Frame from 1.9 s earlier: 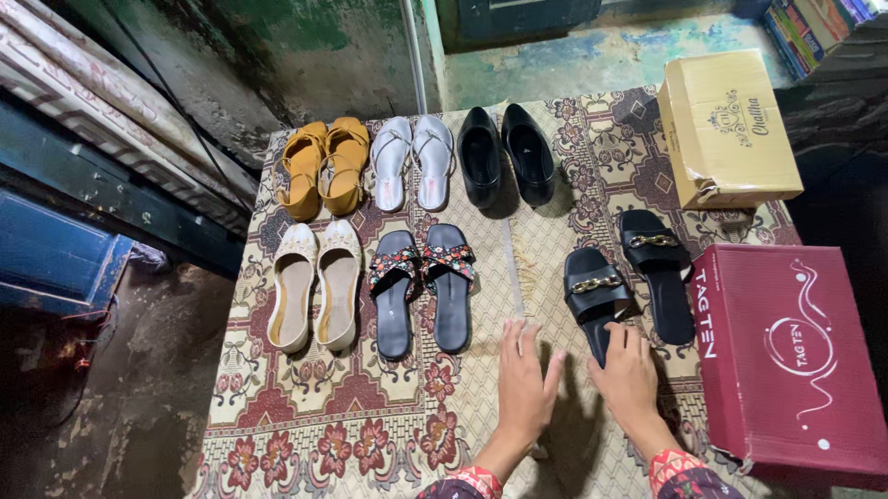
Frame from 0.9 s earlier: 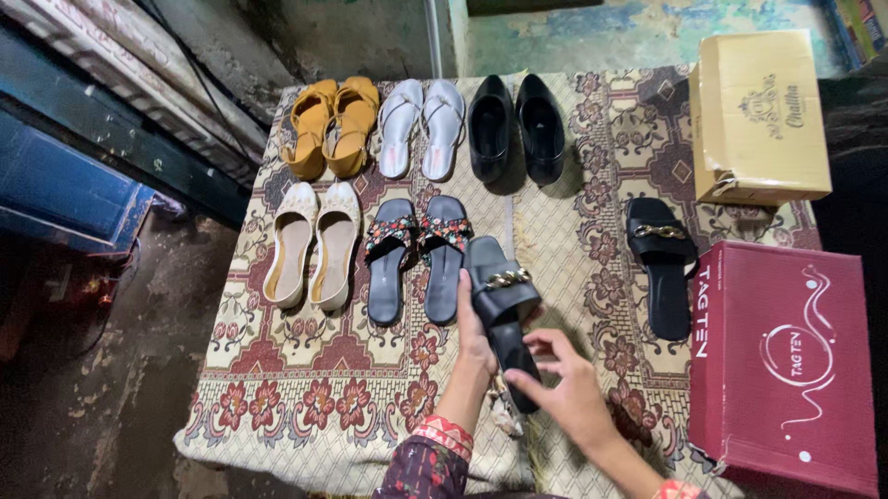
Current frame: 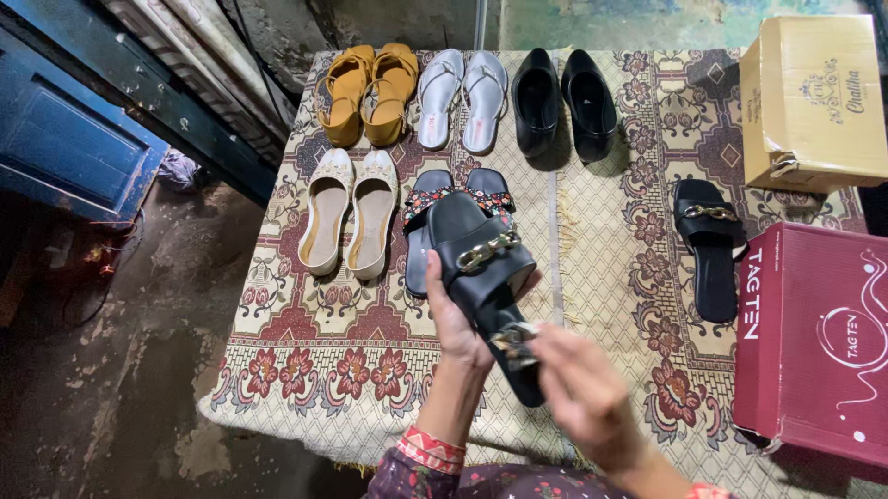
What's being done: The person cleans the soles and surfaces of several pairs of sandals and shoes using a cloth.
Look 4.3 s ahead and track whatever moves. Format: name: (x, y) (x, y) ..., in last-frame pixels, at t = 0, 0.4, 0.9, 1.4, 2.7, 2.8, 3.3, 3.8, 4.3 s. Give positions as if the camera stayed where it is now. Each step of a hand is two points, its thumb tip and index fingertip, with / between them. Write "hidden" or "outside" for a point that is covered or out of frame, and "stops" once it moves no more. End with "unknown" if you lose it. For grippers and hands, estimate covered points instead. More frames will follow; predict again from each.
black slide sandal with gold chain: (488, 288) (483, 293) (460, 309) (469, 306) (478, 299) (479, 300) (444, 285) (503, 308) (459, 287)
small patterned cleaning cloth: (515, 344) (524, 337) (538, 328) (552, 317) hidden hidden (522, 393) hidden hidden
left hand: (427, 256)/(481, 230) (421, 278)/(494, 256) (388, 286)/(472, 248) (397, 280)/(474, 247) (403, 278)/(460, 251) (409, 282)/(468, 256) (370, 269)/(423, 237) (439, 284)/(490, 251) (396, 280)/(448, 251)
right hand: (553, 364)/(545, 337) (462, 385)/(488, 334) (430, 423)/(471, 349) (449, 388)/(495, 340) (470, 428)/(482, 362) (461, 431)/(471, 340) outside/(455, 373) (453, 393)/(509, 397) (448, 439)/(468, 353)

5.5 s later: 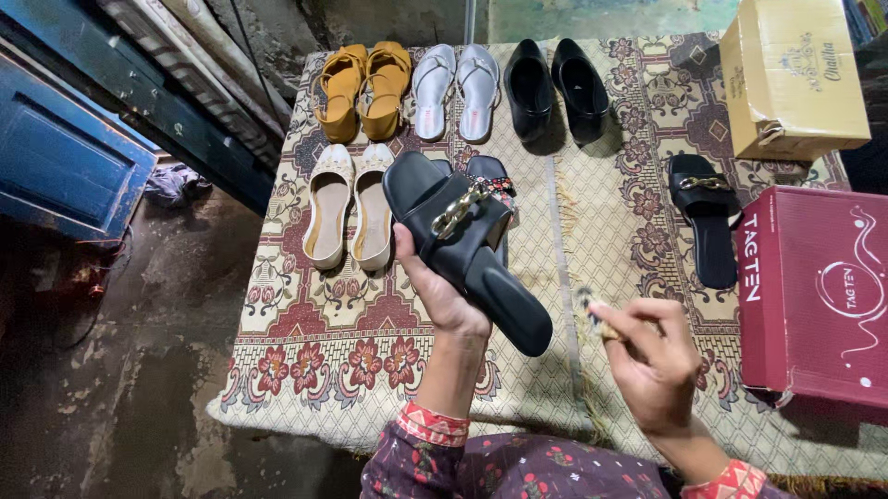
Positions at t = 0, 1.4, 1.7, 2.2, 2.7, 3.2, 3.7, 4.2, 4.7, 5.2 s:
black slide sandal with gold chain: (465, 249) (515, 255) (475, 241) (509, 243) (536, 256) (483, 253) (499, 262) (507, 263) (517, 283) (567, 297)
small patterned cleaning cloth: (594, 312) (576, 279) (572, 311) (585, 302) (599, 293) (593, 349) (533, 294) (533, 313) (545, 253) (560, 178)
left hand: (391, 233)/(439, 197) (448, 242)/(504, 216) (403, 235)/(465, 190) (438, 234)/(496, 202) (473, 245)/(540, 222) (402, 238)/(473, 195) (418, 229)/(488, 194) (441, 246)/(491, 216) (450, 259)/(515, 238) (516, 256)/(573, 238)
right hand: (602, 325)/(596, 298) (474, 367)/(497, 291) (486, 397)/(511, 305) (488, 369)/(517, 275) (498, 369)/(522, 279) (528, 401)/(525, 342) (567, 338)/(540, 298) (555, 362)/(542, 332) (563, 349)/(556, 329) (584, 188)/(572, 148)

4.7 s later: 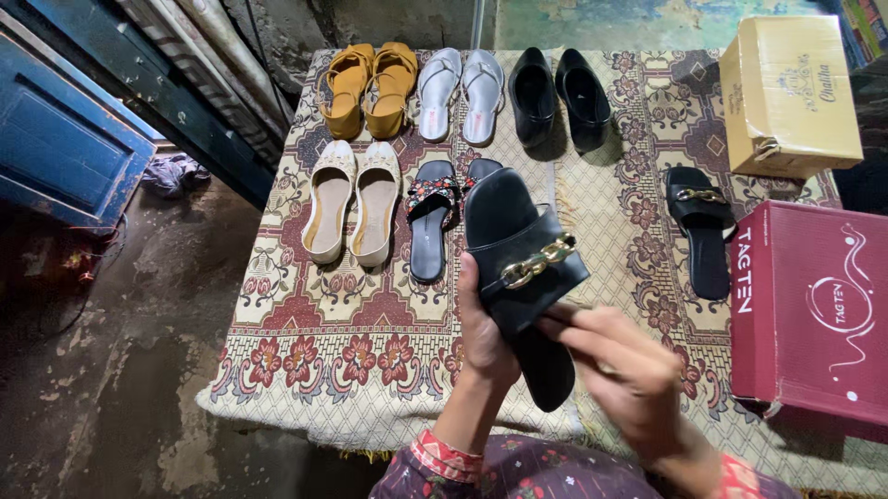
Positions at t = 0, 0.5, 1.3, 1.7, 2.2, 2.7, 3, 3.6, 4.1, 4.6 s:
black slide sandal with gold chain: (524, 284) (574, 299) (580, 302) (545, 292) (555, 289) (576, 295) (584, 301) (582, 309) (546, 290) (537, 278)
small patterned cleaning cloth: (555, 255) (575, 180) (604, 198) (599, 294) (557, 354) (574, 243) (603, 222) (585, 189) (507, 234) (521, 363)
left hand: (459, 257)/(524, 240) (525, 256)/(581, 242) (528, 261)/(575, 245) (482, 247)/(549, 231) (489, 251)/(556, 241) (513, 263)/(571, 254) (529, 278)/(573, 228) (509, 270)/(566, 245) (471, 260)/(537, 243) (462, 253)/(527, 235)
right hand: (567, 351)/(562, 330) (598, 191)/(589, 152) (635, 223)/(612, 174) (600, 362)/(600, 339) (565, 366)/(579, 343) (500, 406)/(536, 321) (493, 370)/(519, 298) (479, 346)/(531, 250) (484, 388)/(501, 331) (538, 366)/(546, 333)

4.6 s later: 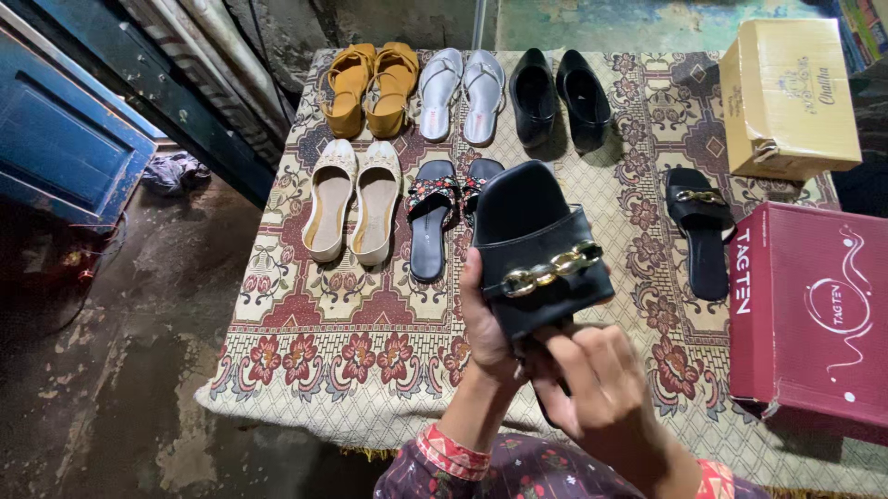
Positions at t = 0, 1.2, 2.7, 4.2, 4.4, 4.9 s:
black slide sandal with gold chain: (541, 277) (572, 280) (539, 281) (522, 239) (523, 250) (559, 269)
small patterned cleaning cloth: (523, 363) (580, 212) (509, 236) (523, 339) (564, 323) (609, 225)
left hand: (466, 251)/(531, 234) (541, 277)/(552, 212) (474, 255)/(525, 221) (456, 209)/(507, 188) (459, 223)/(500, 200) (506, 243)/(551, 220)
right hand: (541, 367)/(549, 333) (528, 383)/(531, 332) (492, 387)/(493, 313) (541, 364)/(537, 347) (588, 354)/(574, 336) (621, 267)/(614, 236)

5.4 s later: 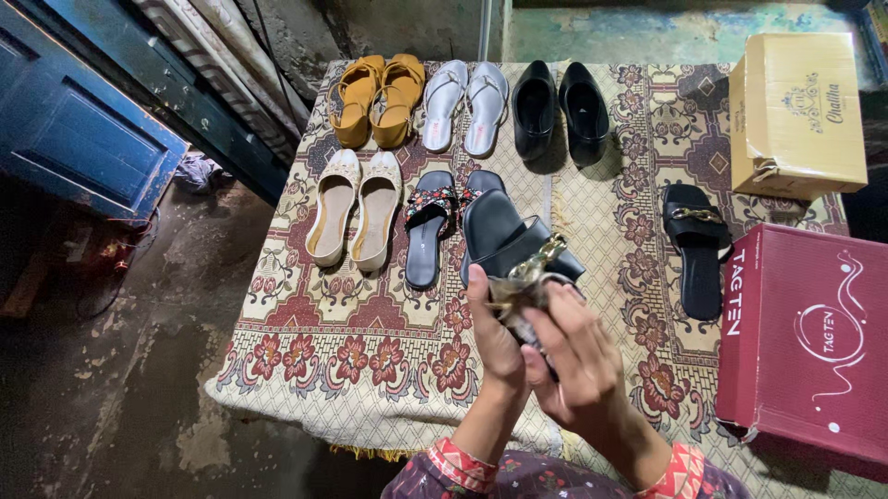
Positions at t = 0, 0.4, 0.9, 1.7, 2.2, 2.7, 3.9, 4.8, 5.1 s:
black slide sandal with gold chain: (524, 266) (516, 287) (517, 286) (541, 295) (531, 291) (521, 299) (531, 304) (531, 302) (558, 328)
small patterned cleaning cloth: (519, 295) (544, 271) (524, 290) (557, 309) (544, 323) (537, 340) (579, 308) (579, 321) (589, 352)
left hand: (469, 271)/(532, 273) (478, 280)/(521, 253) (474, 280)/(525, 262) (507, 289)/(511, 240) (505, 291)/(486, 248) (492, 301)/(477, 260) (513, 304)/(490, 271) (542, 310)/(510, 279) (568, 323)/(522, 285)
right hand: (527, 344)/(533, 312) (519, 341)/(555, 284) (526, 343)/(530, 306) (549, 353)/(555, 326) (560, 378)/(551, 339) (553, 381)/(549, 351) (571, 372)/(570, 323) (594, 364)/(577, 336) (599, 362)/(593, 328)

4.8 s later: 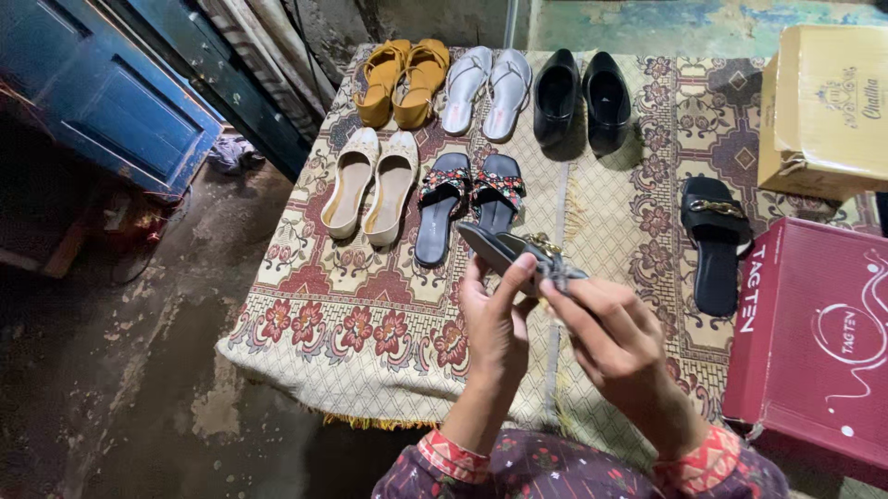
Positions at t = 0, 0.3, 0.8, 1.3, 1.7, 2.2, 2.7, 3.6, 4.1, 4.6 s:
black slide sandal with gold chain: (516, 259) (541, 286) (542, 285) (509, 262) (506, 255) (517, 265) (509, 284) (530, 235) (496, 232) (486, 225)
small patterned cleaning cloth: (558, 273) (569, 308) (573, 267) (568, 265) (564, 258) (566, 305) (576, 328) (572, 211) (537, 241) (515, 224)
left hand: (525, 264)/(499, 240) (549, 277)/(510, 245) (527, 268)/(501, 244) (520, 266)/(496, 239) (512, 266)/(494, 243) (472, 250)/(497, 230) (431, 246)/(474, 220) (504, 270)/(525, 280) (443, 222)/(476, 191) (387, 222)/(461, 174)
right hand: (571, 318)/(552, 284) (578, 320)/(573, 283) (585, 302)/(576, 271) (559, 306)/(554, 270) (541, 320)/(540, 266) (579, 352)/(561, 325) (559, 395)/(581, 338) (563, 239)/(573, 215) (524, 272)/(534, 245) (494, 285)/(530, 220)

